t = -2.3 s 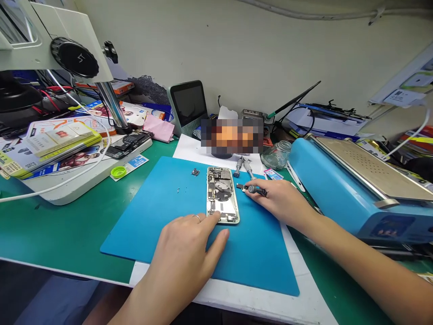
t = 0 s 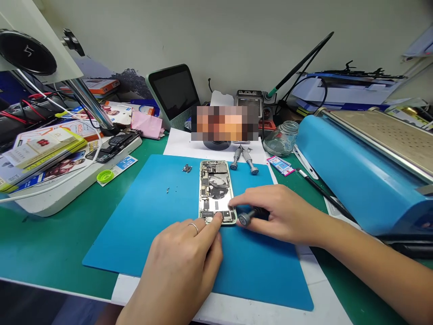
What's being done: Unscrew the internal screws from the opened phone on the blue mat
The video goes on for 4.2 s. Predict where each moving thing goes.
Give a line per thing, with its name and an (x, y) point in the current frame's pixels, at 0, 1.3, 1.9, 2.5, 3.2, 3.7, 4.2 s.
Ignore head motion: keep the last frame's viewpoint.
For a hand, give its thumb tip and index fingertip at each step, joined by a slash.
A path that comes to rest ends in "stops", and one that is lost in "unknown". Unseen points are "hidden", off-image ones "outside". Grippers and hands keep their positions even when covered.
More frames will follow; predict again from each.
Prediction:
dark gray precision screwdriver: (252, 215) (255, 223) (254, 223) (253, 224) (253, 225) (252, 222) (252, 226)
left hand: (213, 229)/(224, 217) (211, 230)/(224, 213) (218, 233)/(224, 210) (222, 235)/(229, 217) (231, 246)/(227, 219) (230, 244)/(227, 219) (235, 250)/(227, 218)
right hand: (239, 215)/(228, 208) (238, 219)/(226, 213) (237, 218)/(226, 215) (237, 218)/(226, 216) (237, 218)/(226, 215) (236, 229)/(225, 210) (237, 218)/(226, 214)

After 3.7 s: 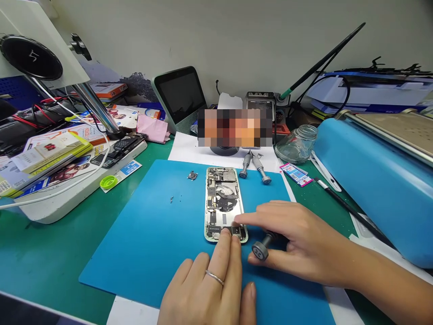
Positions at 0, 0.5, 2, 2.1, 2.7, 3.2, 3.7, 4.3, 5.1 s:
dark gray precision screwdriver: (265, 244) (266, 249) (278, 249) (275, 247) (286, 239) (287, 184) (282, 179) (274, 169) (274, 169)
silver-gray precision screwdriver: (260, 167) (260, 167) (260, 167) (260, 167) (260, 167) (260, 167) (261, 165) (266, 175) (276, 198)
left hand: (240, 270)/(235, 237) (246, 279)/(236, 236) (247, 273)/(240, 236) stops
right hand: (247, 250)/(233, 226) (247, 237)/(234, 231) (253, 222)/(275, 236) (251, 214)/(261, 227) (268, 221)/(290, 246) (267, 189)/(273, 182) (268, 183)/(261, 185) unknown

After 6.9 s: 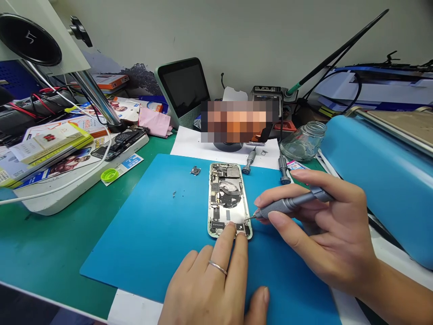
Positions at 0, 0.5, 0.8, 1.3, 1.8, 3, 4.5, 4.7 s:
silver-gray precision screwdriver: (290, 204) (280, 209) (279, 209) (280, 207) (282, 207) (283, 207) (280, 207) (279, 207)
right hand: (271, 214)/(290, 174) (266, 219)/(274, 182) (265, 218)/(275, 182) (265, 215)/(273, 180) (267, 216)/(278, 180) (266, 215)/(277, 179) (264, 216)/(274, 181) (264, 217)/(274, 181)

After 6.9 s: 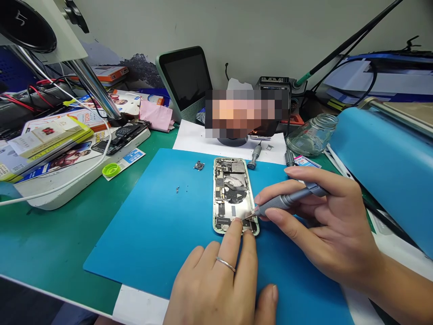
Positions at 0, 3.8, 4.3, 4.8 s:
right hand: (268, 208)/(282, 172) (277, 200)/(290, 167) (277, 200)/(291, 166) (274, 200)/(288, 164)

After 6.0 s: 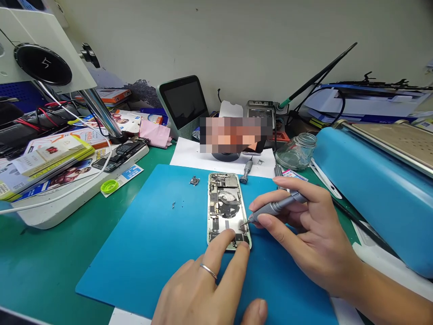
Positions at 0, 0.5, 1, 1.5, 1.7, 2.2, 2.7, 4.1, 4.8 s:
silver-gray precision screwdriver: (275, 208) (282, 204) (277, 213) (277, 215) (277, 215) (275, 215) (274, 215) (293, 211) (285, 205)
left hand: (248, 282)/(243, 242) (231, 251)/(234, 238) (231, 251)/(241, 243) (231, 251)/(243, 249) (231, 251)/(242, 252) (229, 250)/(238, 261) (228, 250)/(237, 265) (222, 259)/(240, 244) (227, 259)/(238, 226)
right hand: (262, 211)/(272, 180) (274, 200)/(282, 172) (273, 210)/(278, 180) (269, 210)/(274, 179) (269, 213)/(275, 181) (267, 214)/(274, 181) (268, 213)/(273, 180) (280, 210)/(298, 178) (275, 205)/(289, 176)

